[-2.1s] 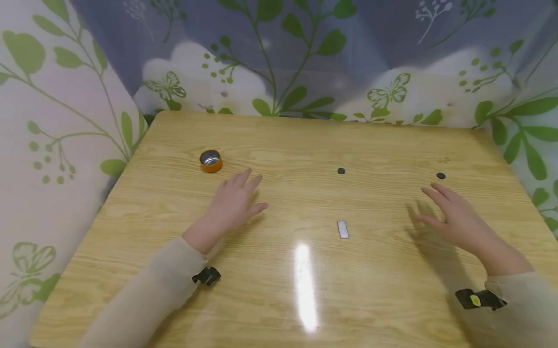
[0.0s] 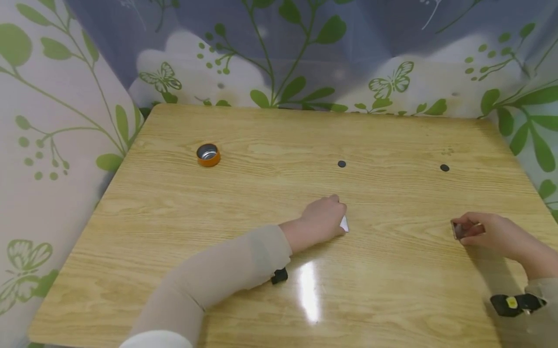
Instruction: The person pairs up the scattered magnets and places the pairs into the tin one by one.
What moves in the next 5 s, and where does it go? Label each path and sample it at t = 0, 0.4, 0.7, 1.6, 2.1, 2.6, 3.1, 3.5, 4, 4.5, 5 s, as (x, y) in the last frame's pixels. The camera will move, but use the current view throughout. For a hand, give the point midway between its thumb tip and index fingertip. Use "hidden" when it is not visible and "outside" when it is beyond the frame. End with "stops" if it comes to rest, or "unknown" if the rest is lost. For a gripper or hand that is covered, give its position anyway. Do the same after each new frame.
silver rectangular magnet: (344, 223) (344, 223) (346, 223) (354, 223) (356, 224) (361, 225) (366, 226) (369, 226) (373, 225) (378, 227) (381, 227)
silver rectangular magnet: (458, 230) (455, 232) (455, 231) (452, 232) (449, 231) (444, 231) (440, 230) (439, 229) (436, 229) (434, 229) (430, 229)
left hand: (340, 222) (339, 224) (340, 224) (347, 225) (349, 225) (355, 225) (358, 226) (362, 225) (364, 226) (369, 226) (373, 226)
right hand: (446, 230) (444, 230) (443, 230) (442, 230) (439, 231) (435, 230) (431, 228) (430, 228) (427, 229) (425, 228) (421, 228)

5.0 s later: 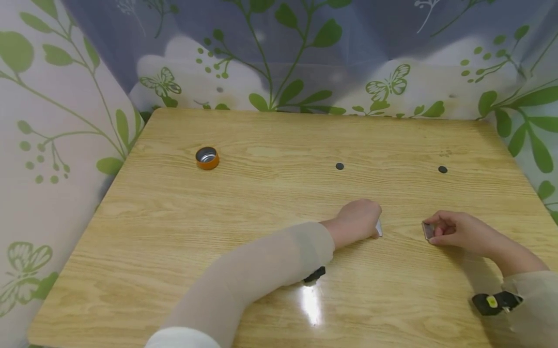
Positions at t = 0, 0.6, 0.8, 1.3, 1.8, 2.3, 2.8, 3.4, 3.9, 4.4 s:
silver rectangular magnet: (378, 228) (382, 228) (383, 229) (386, 229) (388, 230) (394, 231) (401, 233) (406, 233) (408, 233) (413, 233)
left hand: (371, 228) (373, 229) (374, 229) (376, 230) (379, 230) (383, 230) (387, 230) (393, 230) (394, 229) (398, 227)

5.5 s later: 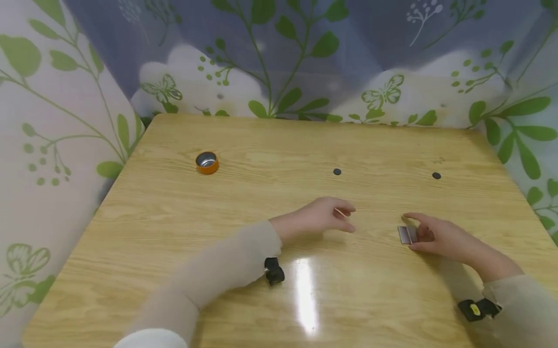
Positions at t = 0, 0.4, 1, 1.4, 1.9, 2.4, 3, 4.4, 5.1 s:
silver rectangular magnet: (404, 235) (401, 234) (402, 233) (405, 233) (409, 232) (409, 230) (411, 230) (397, 205) (377, 197)
silver rectangular magnet: (412, 234) (409, 233) (409, 232) (412, 232) (417, 236) (417, 236) (418, 237) (398, 214) (377, 206)
left hand: (351, 216) (295, 199) (232, 186) (208, 177) (208, 161) (215, 161) (216, 166) stops
right hand: (400, 229) (401, 232) (400, 233) (402, 232) (401, 231) (405, 224) (409, 224) (398, 203) (377, 195)

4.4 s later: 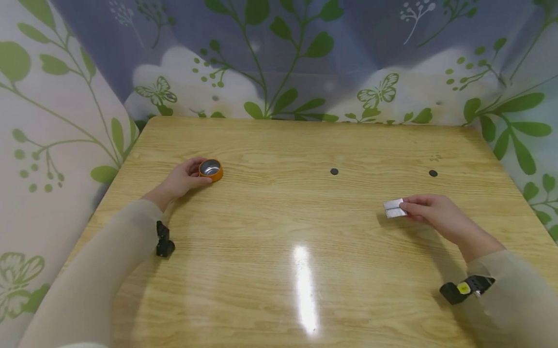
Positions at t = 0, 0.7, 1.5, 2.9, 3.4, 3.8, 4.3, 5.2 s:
silver rectangular magnet: (394, 204) (374, 196) (348, 188) (307, 176) (294, 173) (280, 171) (271, 168) (259, 163)
silver rectangular magnet: (396, 213) (375, 205) (350, 197) (309, 185) (296, 182) (282, 179) (273, 177) (260, 171)
right hand: (395, 202) (374, 194) (350, 187) (313, 177) (300, 174) (286, 171) (277, 169) (266, 164)

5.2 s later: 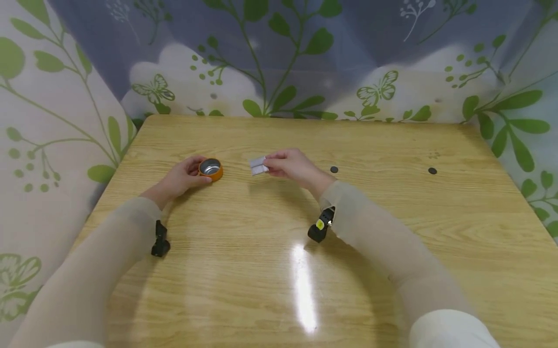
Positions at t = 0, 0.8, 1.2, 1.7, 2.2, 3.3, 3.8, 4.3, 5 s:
silver rectangular magnet: (259, 161) (239, 162) (232, 160) (224, 160) (221, 162) (213, 165) (209, 168) (214, 165) (214, 165)
silver rectangular magnet: (260, 169) (240, 169) (234, 168) (225, 167) (222, 169) (215, 170) (211, 172) (215, 169) (215, 169)
right hand: (265, 162) (247, 162) (240, 161) (232, 161) (229, 162) (218, 167) (215, 169) (230, 164) (254, 175)

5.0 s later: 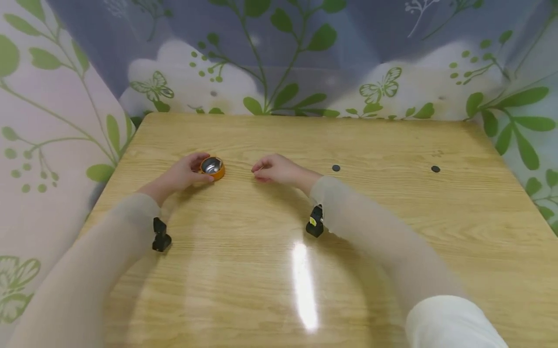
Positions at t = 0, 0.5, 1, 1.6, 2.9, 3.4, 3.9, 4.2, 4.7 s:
black disc magnet: (435, 169) (435, 169) (435, 169) (435, 169) (435, 169) (434, 169) (420, 170) (411, 170) (400, 172)
left hand: (216, 168) (209, 169) (206, 179) (240, 192) (322, 178) (332, 168) stops
right hand: (255, 174) (289, 185) (328, 184) (368, 184) (429, 180) (428, 171) (414, 171) (405, 170) (396, 171)

